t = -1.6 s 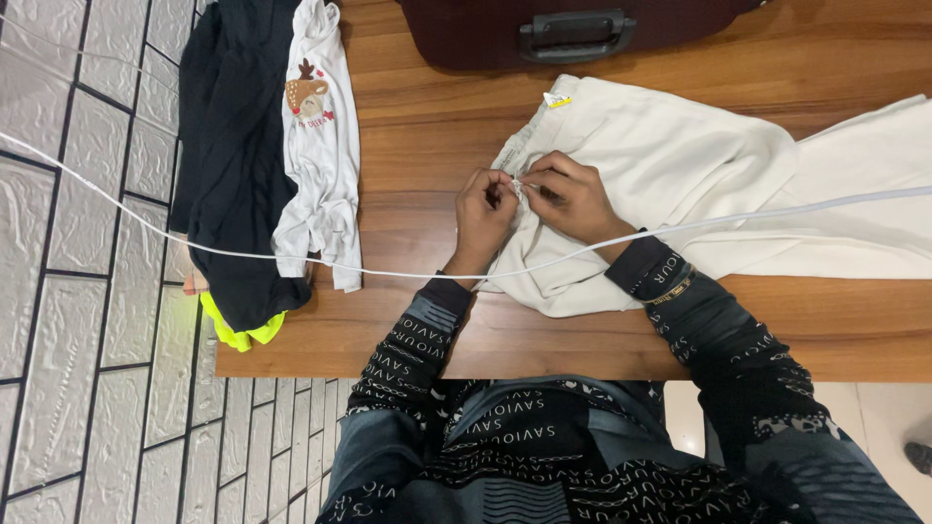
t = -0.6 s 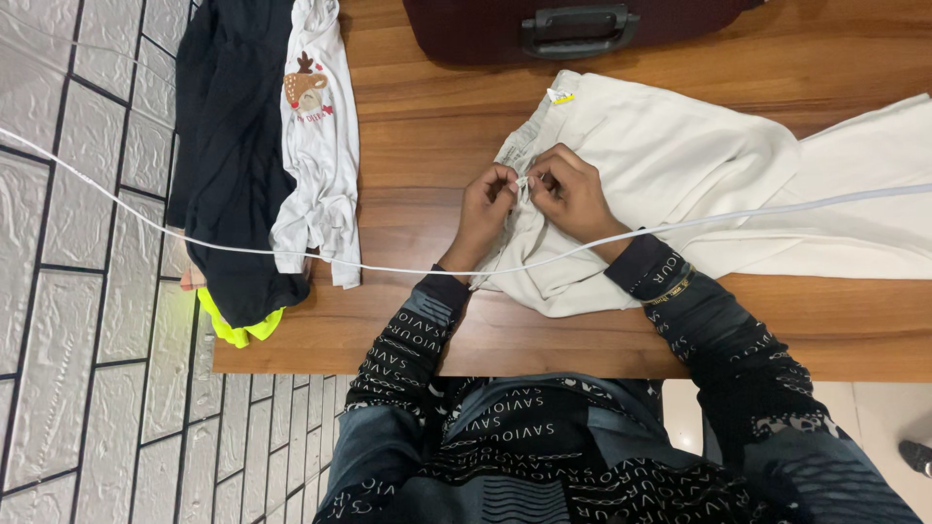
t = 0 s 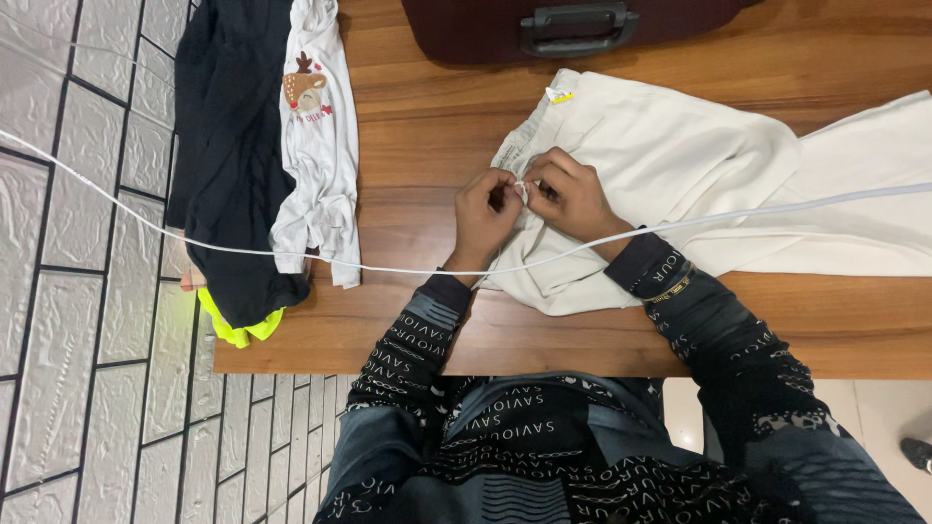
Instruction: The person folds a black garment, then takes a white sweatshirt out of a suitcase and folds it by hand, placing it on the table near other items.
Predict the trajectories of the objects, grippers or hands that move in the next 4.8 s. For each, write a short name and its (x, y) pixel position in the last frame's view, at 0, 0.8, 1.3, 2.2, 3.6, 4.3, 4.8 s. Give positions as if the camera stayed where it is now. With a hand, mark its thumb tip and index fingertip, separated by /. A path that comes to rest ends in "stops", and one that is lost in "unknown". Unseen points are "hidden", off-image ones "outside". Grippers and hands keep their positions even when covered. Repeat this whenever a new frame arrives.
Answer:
left hand: (517, 185)/(512, 184) (514, 177)/(505, 176) (518, 181)/(511, 178) (516, 179)/(517, 183) (522, 188)/(514, 176) (479, 186)/(481, 191) (490, 176)/(471, 154)
right hand: (525, 189)/(528, 180) (529, 180)/(532, 170) (525, 182)/(526, 175) (534, 174)/(540, 171) (533, 177)/(538, 172) (536, 172)/(541, 169) (546, 165)/(549, 164)

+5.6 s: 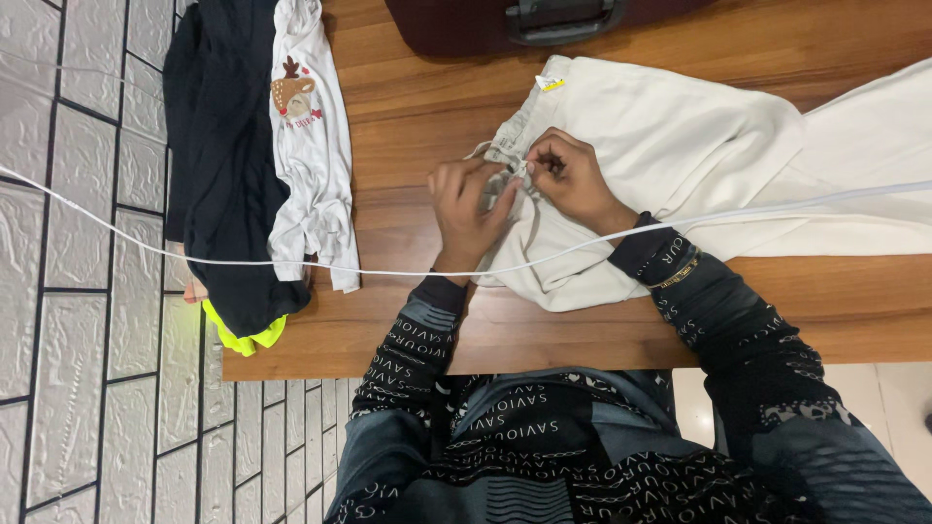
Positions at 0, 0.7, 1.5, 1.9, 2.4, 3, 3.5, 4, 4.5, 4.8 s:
left hand: (517, 179)/(499, 163) (516, 177)/(513, 167) (504, 178)/(496, 169) (516, 183)/(506, 164) (501, 175)/(498, 171) (475, 169)/(449, 143) (523, 204)/(514, 162) (427, 161)/(445, 162) (492, 171)/(460, 138) (519, 195)/(473, 135)
right hand: (530, 167)/(533, 164) (529, 169)/(528, 172) (527, 175)/(531, 174) (529, 174)/(532, 172) (528, 175)/(530, 172) (526, 168)/(530, 168) (531, 163)/(533, 165) (533, 161)/(534, 163) (544, 152)/(543, 151) (570, 144)/(574, 123)

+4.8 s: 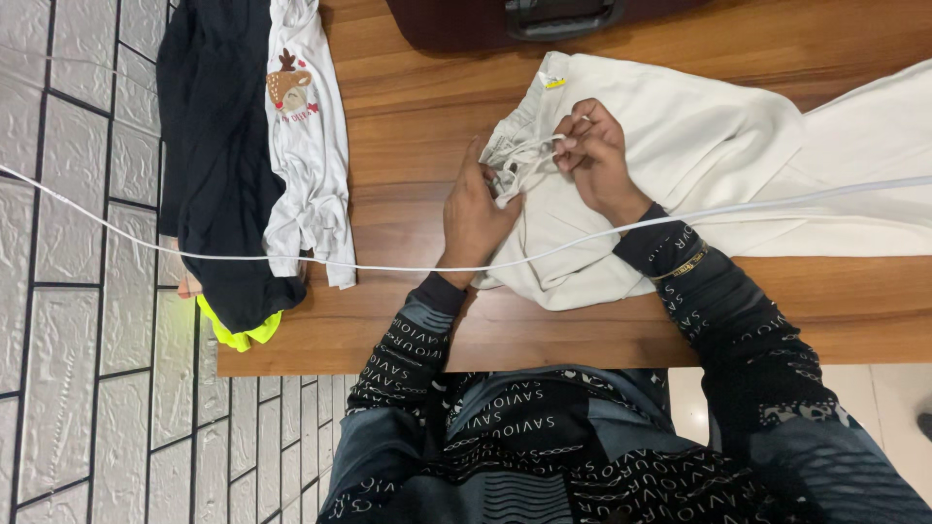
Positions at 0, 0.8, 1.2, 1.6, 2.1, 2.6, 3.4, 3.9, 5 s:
left hand: (520, 193)/(474, 132) (492, 191)/(487, 138) (488, 187)/(485, 134) (509, 185)/(503, 161) (502, 185)/(499, 165) (461, 170)/(463, 187) (337, 155)/(310, 160) (472, 171)/(442, 150) (495, 154)/(469, 147)
right hand: (571, 142)/(575, 121) (611, 136)/(608, 111) (748, 43)/(760, 41) (689, 63)/(719, 27) (546, 152)/(553, 142) (547, 153)/(549, 147) (568, 123)/(576, 115) (501, 180)/(514, 173) (530, 164)/(531, 167)

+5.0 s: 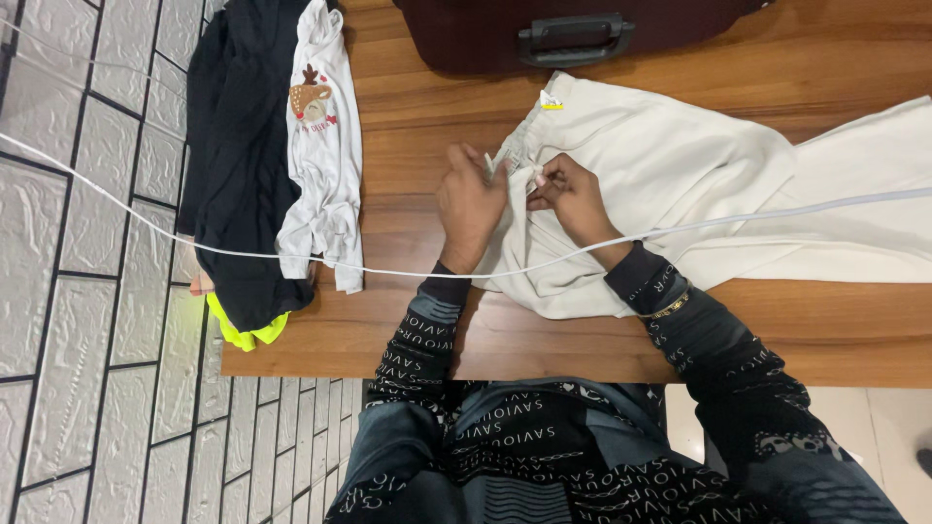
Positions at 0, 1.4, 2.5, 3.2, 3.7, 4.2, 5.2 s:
left hand: (505, 165)/(480, 157) (543, 176)/(535, 173) (532, 168)/(528, 166) (534, 164)/(530, 175) (533, 169)/(529, 177) (539, 178)/(532, 182) (533, 172)/(530, 187)
right hand: (538, 176)/(539, 179) (546, 162)/(551, 169) (541, 164)/(551, 169) (547, 159)/(549, 179) (557, 166)/(550, 176) (546, 165)/(549, 183) (555, 157)/(557, 174)

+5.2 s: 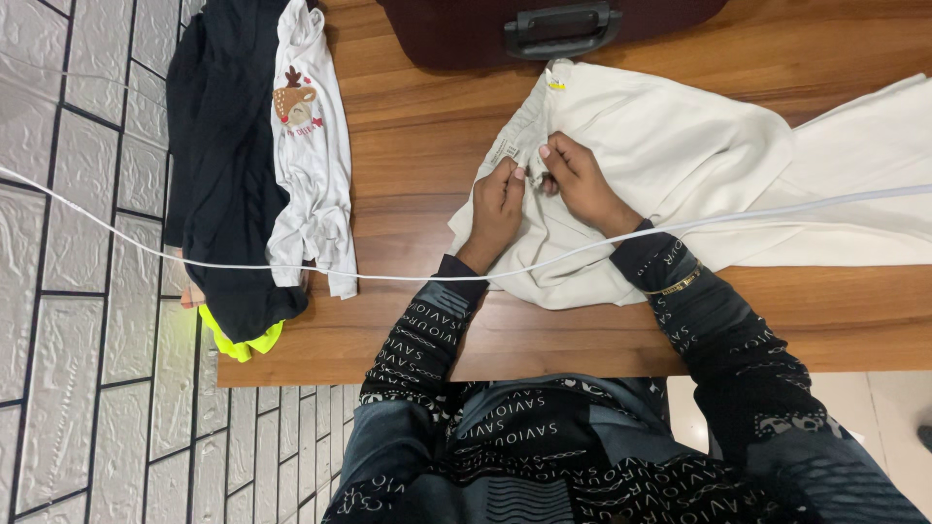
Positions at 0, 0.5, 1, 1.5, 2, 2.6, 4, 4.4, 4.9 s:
left hand: (521, 167)/(519, 183) (500, 159)/(502, 174) (519, 182)/(522, 147) (512, 150)/(508, 155) (494, 156)/(510, 156) (509, 183)/(517, 153) (525, 167)/(511, 168) (526, 175)/(519, 160) (522, 181)/(516, 140)
right hand: (543, 150)/(546, 168) (554, 135)/(551, 155) (543, 138)/(543, 151) (523, 187)/(540, 173) (518, 187)/(539, 176) (526, 183)/(533, 184) (538, 185)/(563, 178) (530, 167)/(532, 182) (522, 183)/(519, 177)

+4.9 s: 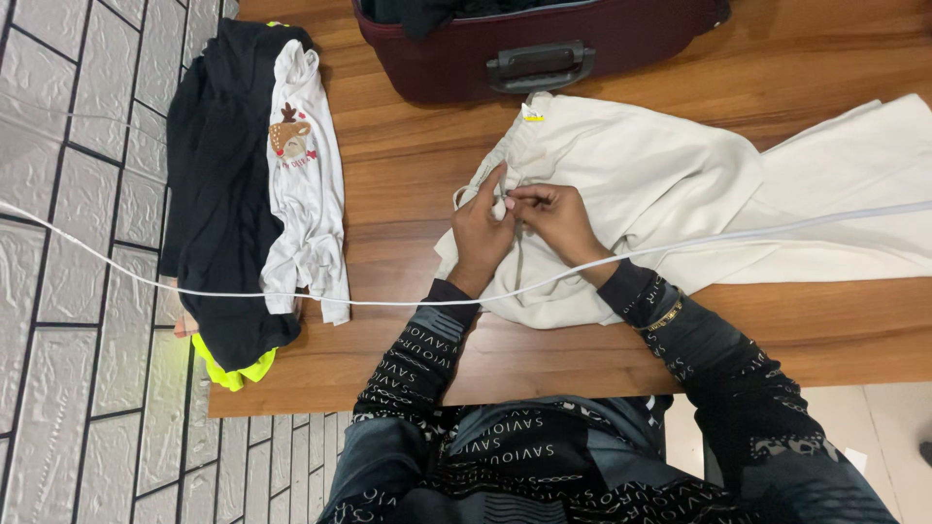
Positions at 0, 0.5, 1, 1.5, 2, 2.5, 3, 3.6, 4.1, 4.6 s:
left hand: (511, 201)/(503, 163) (503, 197)/(495, 170) (493, 182)/(489, 203) (506, 176)/(502, 189) (469, 160)/(474, 169) (468, 166)/(454, 177) (477, 269)/(432, 265) (454, 304)/(436, 294) (512, 342)/(487, 315) (442, 287)/(434, 290)
right hand: (511, 203)/(508, 198) (517, 194)/(519, 196) (511, 205)/(514, 194) (509, 201)/(512, 204) (535, 198)/(544, 199) (559, 177)/(574, 177) (573, 145)/(610, 95) (614, 152)/(637, 113) (517, 210)/(492, 179) (627, 232)/(640, 212)

